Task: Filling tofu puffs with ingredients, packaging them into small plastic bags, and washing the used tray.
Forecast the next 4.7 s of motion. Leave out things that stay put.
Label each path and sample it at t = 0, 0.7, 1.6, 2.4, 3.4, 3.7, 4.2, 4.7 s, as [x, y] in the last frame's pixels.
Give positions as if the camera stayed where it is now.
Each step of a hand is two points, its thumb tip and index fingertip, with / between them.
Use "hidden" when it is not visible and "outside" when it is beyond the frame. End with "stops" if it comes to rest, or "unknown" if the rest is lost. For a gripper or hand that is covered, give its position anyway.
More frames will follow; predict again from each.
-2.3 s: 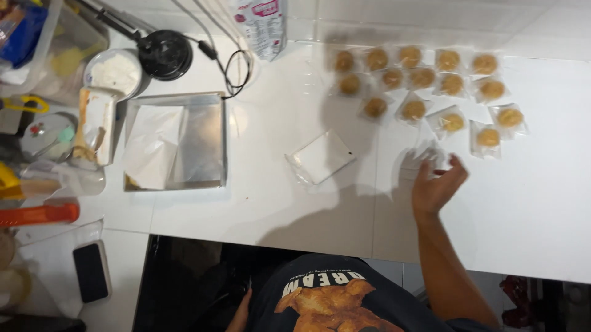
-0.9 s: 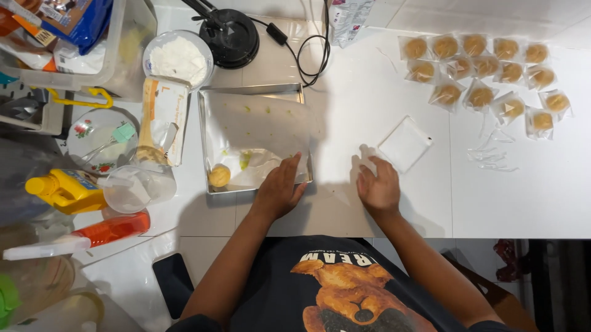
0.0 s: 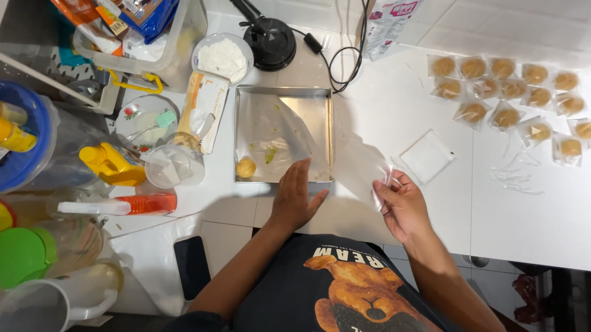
round golden tofu puff: [246, 168] [246, 168] [243, 171] [283, 170] [318, 186] [322, 186] [319, 186] [328, 182]
small clear plastic bag: [364, 173] [302, 197] [214, 228] [240, 198] [291, 187] [288, 190] [298, 186] [317, 186]
left hand: [327, 191]/[310, 162] [311, 194]/[301, 186] [212, 237]/[208, 229] [238, 195]/[238, 196] [303, 183]/[295, 184] [298, 184]/[288, 185] [312, 185]/[304, 184] [326, 189]/[324, 184]
right hand: [375, 183]/[386, 176] [318, 202]/[326, 184] [240, 183]/[243, 166] [281, 183]/[277, 163] [310, 198]/[321, 178] [313, 199]/[319, 179] [311, 199]/[319, 179] [327, 196]/[337, 186]

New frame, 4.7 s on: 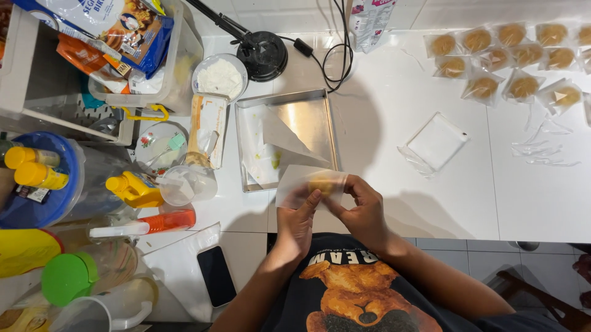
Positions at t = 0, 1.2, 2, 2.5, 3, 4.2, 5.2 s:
round golden tofu puff: [321, 182] [451, 211] [490, 205] [484, 199] [484, 200] [495, 217] [479, 214]
small clear plastic bag: [310, 187] [434, 216] [478, 197] [477, 188] [476, 195] [483, 209] [469, 204]
left hand: [321, 189]/[319, 184] [410, 204]/[422, 221] [463, 207]/[462, 198] [463, 189]/[455, 184] [459, 192]/[457, 194] [473, 202]/[471, 192] [457, 202]/[461, 192]
right hand: [320, 196]/[329, 184] [459, 219]/[458, 217] [497, 200]/[492, 196] [498, 199]/[497, 175] [498, 198]/[505, 180] [487, 196]/[484, 196] [537, 166]/[532, 168]

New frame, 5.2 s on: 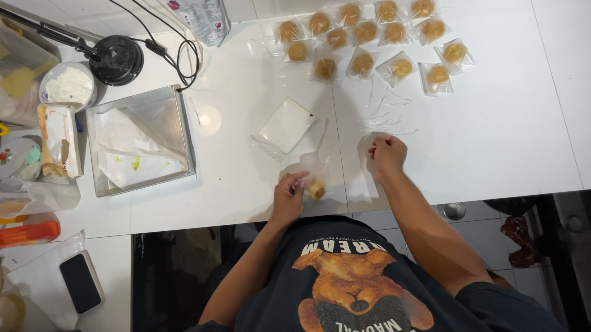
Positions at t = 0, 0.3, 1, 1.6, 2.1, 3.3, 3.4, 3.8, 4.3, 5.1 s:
small clear plastic bag: [316, 182] [315, 183] [313, 187] [313, 185] [315, 180] [321, 176] [322, 179] [323, 191] [322, 196] [320, 175]
left hand: [304, 182]/[308, 171] [302, 182]/[307, 173] [300, 186]/[305, 178] [298, 185]/[304, 177] [301, 184]/[300, 174] [300, 189]/[301, 190] [299, 188]/[302, 193] [308, 195]/[307, 199] [311, 199]/[307, 191] [306, 168]/[300, 161]
right hand: [377, 138]/[374, 140] [329, 153]/[330, 158] [358, 140]/[363, 126] [375, 147]/[359, 123] [327, 181]/[326, 181] [338, 184]/[340, 183] [342, 182]/[341, 184] [337, 197]/[339, 196] [338, 199]/[340, 183] [335, 167]/[341, 158]

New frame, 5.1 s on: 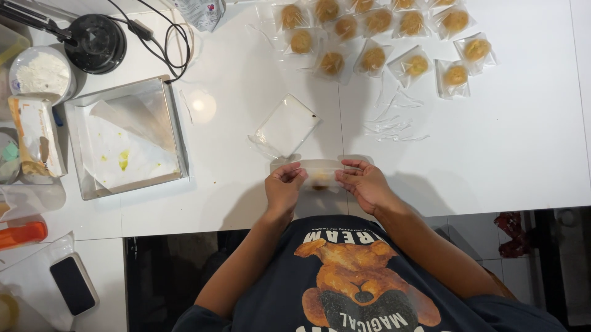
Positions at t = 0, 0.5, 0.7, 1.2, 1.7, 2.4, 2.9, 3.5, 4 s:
round golden tofu puff: [319, 181] [319, 185] [320, 183] [325, 186] [354, 133] [403, 42] stops
small clear plastic bag: [320, 175] [319, 179] [320, 178] [324, 181] [353, 130] [403, 43] stops
bunch of thin plastic strips: [393, 123] [393, 123] [393, 123] [393, 123] [393, 123] [380, 113] [278, 128] hidden hidden
left hand: [306, 175]/[300, 166] [303, 179]/[297, 167] [303, 180]/[296, 168] [311, 181]/[308, 169] [258, 180]/[251, 169] [197, 217]/[192, 211] [102, 214]/[98, 208] [68, 188]/[63, 181] [106, 176]/[85, 168]
right hand: [337, 175]/[344, 163] [332, 177]/[341, 164] [332, 174]/[342, 161] [333, 175]/[334, 162] [386, 65]/[385, 57] [375, 120]/[385, 128] [286, 98]/[288, 114] [116, 116]/[129, 104] [116, 121]/[142, 124]

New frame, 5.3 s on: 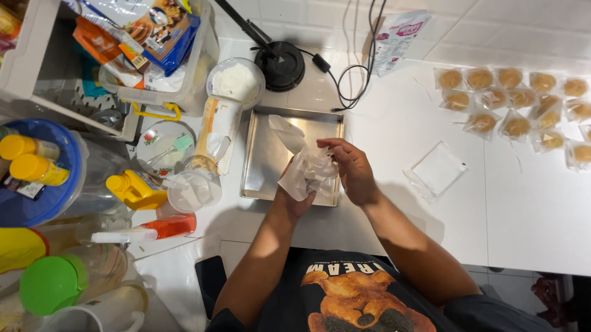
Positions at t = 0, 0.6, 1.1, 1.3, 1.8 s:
white parchment paper sheet: [305, 168] [480, 232] outside outside hidden
left hand: [306, 157]/[307, 156] [473, 223]/[471, 226] outside outside outside
right hand: [336, 153]/[322, 141] [500, 215]/[504, 205] outside outside outside

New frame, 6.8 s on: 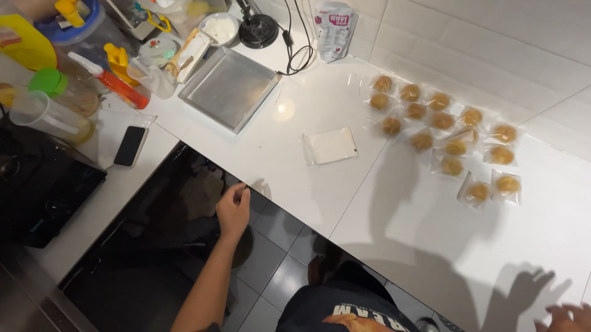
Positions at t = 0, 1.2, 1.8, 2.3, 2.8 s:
square metal tray: [229, 89] [256, 112] [261, 119] stops
bagged golden tofu puff: [391, 125] [355, 112] [312, 94] [331, 105] [246, 104]
left hand: [249, 192]/[248, 187] [244, 142]/[244, 135] [203, 122]/[204, 115] [202, 120]/[203, 112] [236, 114]/[236, 105]
right hand: [528, 307]/[548, 291] [367, 120]/[371, 117] [327, 113]/[324, 85] [319, 114]/[331, 105] [270, 96]/[277, 80]

